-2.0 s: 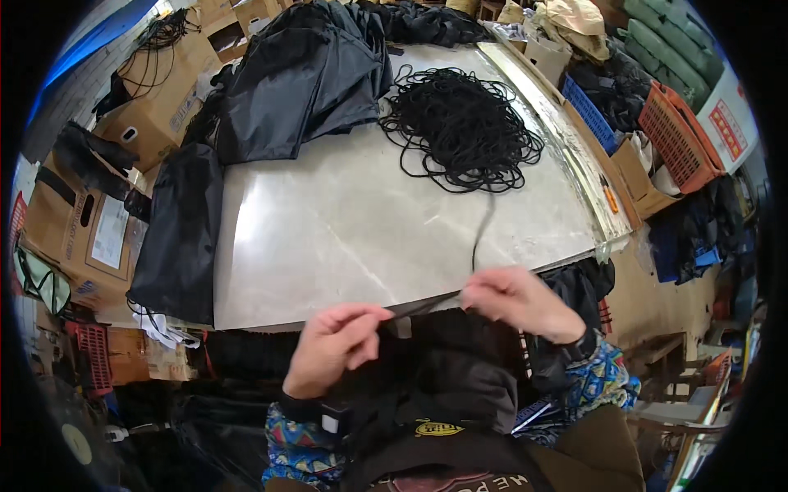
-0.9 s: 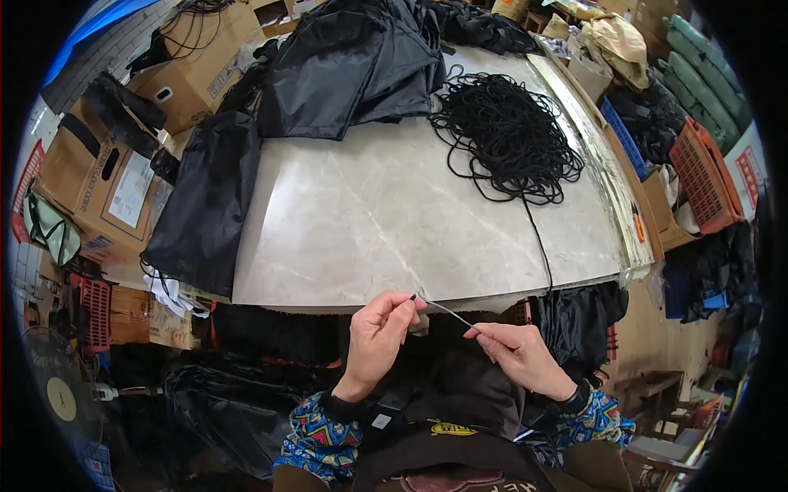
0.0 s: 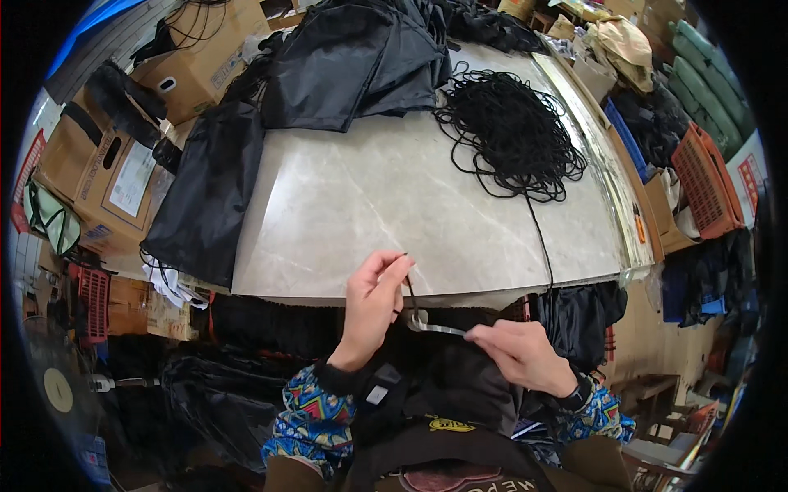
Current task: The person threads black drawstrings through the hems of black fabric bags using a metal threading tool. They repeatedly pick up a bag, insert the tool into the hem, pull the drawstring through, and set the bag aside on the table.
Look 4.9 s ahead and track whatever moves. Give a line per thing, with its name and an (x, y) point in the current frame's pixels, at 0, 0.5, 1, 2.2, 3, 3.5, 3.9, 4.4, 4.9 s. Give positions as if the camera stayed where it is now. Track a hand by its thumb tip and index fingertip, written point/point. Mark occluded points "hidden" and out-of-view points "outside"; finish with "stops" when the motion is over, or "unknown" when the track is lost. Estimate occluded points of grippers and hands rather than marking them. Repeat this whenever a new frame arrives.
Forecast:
metal threading tool: (443, 330) (597, 230) (568, 235) (444, 293) (420, 285) (454, 319) (459, 316) (461, 313) (303, 186)
black fabric bag: (339, 68) (339, 68) (366, 96) (436, 201) (468, 199) (427, 195) (426, 197) (411, 195) (441, 189)
black drawstring: (542, 250) (539, 218) (539, 221) (542, 247) (537, 242) (540, 247) (541, 247) (534, 249) (540, 253)
left hand: (402, 260)/(409, 264) (497, 226)/(495, 225) (374, 180)/(376, 175) (429, 315)/(427, 317) (407, 308)/(410, 315) (416, 294)/(427, 296) (436, 304)/(443, 307) (426, 296)/(427, 308) (441, 291)/(444, 306)
right hand: (483, 346)/(470, 335) (585, 265)/(575, 272) (574, 266)/(566, 262) (440, 327)/(445, 324) (435, 317)/(441, 320) (480, 341)/(474, 322) (477, 335)/(468, 305) (492, 332)/(484, 315) (478, 325)/(477, 318)

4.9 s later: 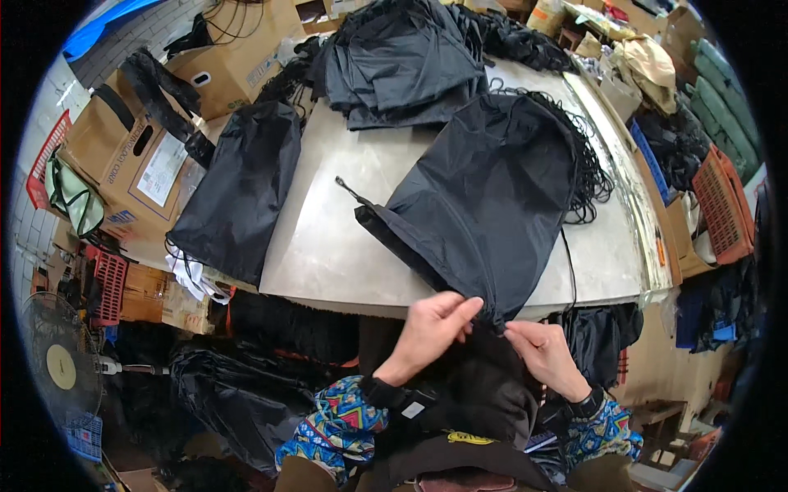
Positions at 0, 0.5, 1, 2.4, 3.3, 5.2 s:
metal threading tool: (350, 189) (686, 263) hidden (519, 300) (571, 370) hidden
black fabric bag: (486, 203) (514, 164) (436, 190) (453, 185) (456, 190) (568, 256)
black drawstring: (571, 271) (539, 312) (566, 343) (489, 305) (473, 319) (675, 306)
left hand: (477, 301)/(478, 317) (473, 292)/(485, 278) (352, 260)/(351, 261) (464, 290)/(470, 297) (469, 298)/(471, 306) (481, 279)/(474, 284)
right hand: (508, 337)/(507, 330) (666, 250)/(655, 216) (710, 339)/(703, 327) (505, 310)/(498, 305) (488, 329)/(490, 310) unknown

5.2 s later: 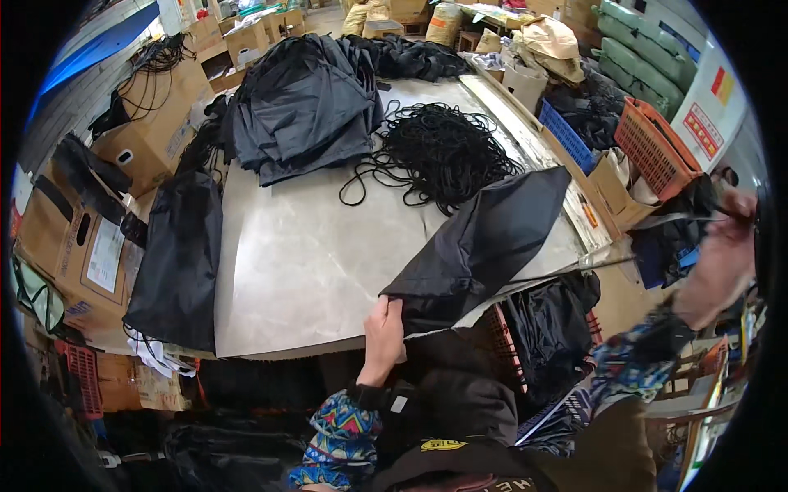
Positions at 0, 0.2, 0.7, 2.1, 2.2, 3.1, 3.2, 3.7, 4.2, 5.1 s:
metal threading tool: hidden hidden (472, 273) (536, 217) (536, 217) (536, 217) (480, 242) hidden hidden (458, 346)
black fabric bag: (480, 252) (428, 206) (460, 211) (291, 265) (287, 262) (332, 226) (324, 220) (316, 231) stops
black drawstring: (579, 269) (498, 244) (373, 243) (416, 289) stops
black drawstring: hidden hidden hidden hidden hidden (491, 218) (493, 227) (516, 312) (428, 367) (431, 366)
left hand: (405, 298)/(401, 304) (347, 280)/(364, 267) (452, 309)/(448, 285) (258, 358)/(243, 343) (262, 357)/(246, 342) (356, 337)/(361, 313) (367, 328)/(371, 311) (489, 371)/(492, 355) (335, 447)/(342, 459) (399, 377)/(409, 376)
right hand: (736, 197)/(730, 187) (666, 229)/(663, 211) (491, 295)/(488, 284) (437, 231)/(429, 210) (447, 213)/(441, 199) (468, 249)/(471, 245) (478, 265)/(482, 263) (540, 299)/(539, 290) (506, 301)/(495, 271) (444, 376)/(432, 365)

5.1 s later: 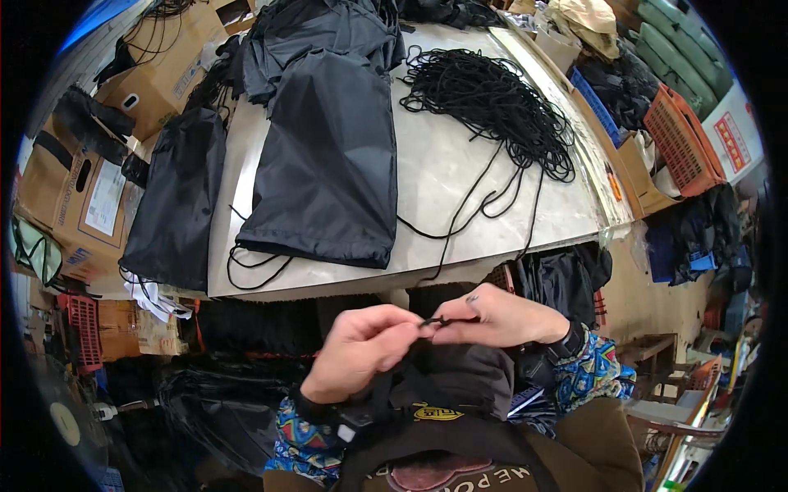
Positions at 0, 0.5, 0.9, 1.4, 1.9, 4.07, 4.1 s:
metal threading tool: (472, 301) (520, 278) (553, 260) (464, 268) (432, 302) (448, 319) (448, 315)
black drawstring: (436, 322) (570, 197) (462, 288) (429, 290) (422, 310) (421, 339) (420, 337)
left hand: (398, 329)/(410, 330) (322, 305)/(329, 311) (448, 274)/(459, 271) (417, 294)/(429, 284) (415, 308)/(418, 308) (400, 266)/(407, 263) (400, 266)/(407, 263)
right hand: (449, 335)/(436, 321) (583, 146)/(574, 132) (481, 302)/(477, 296) (482, 301)/(475, 296) (464, 326)/(454, 335) (428, 343)/(431, 335) (428, 343)/(431, 335)

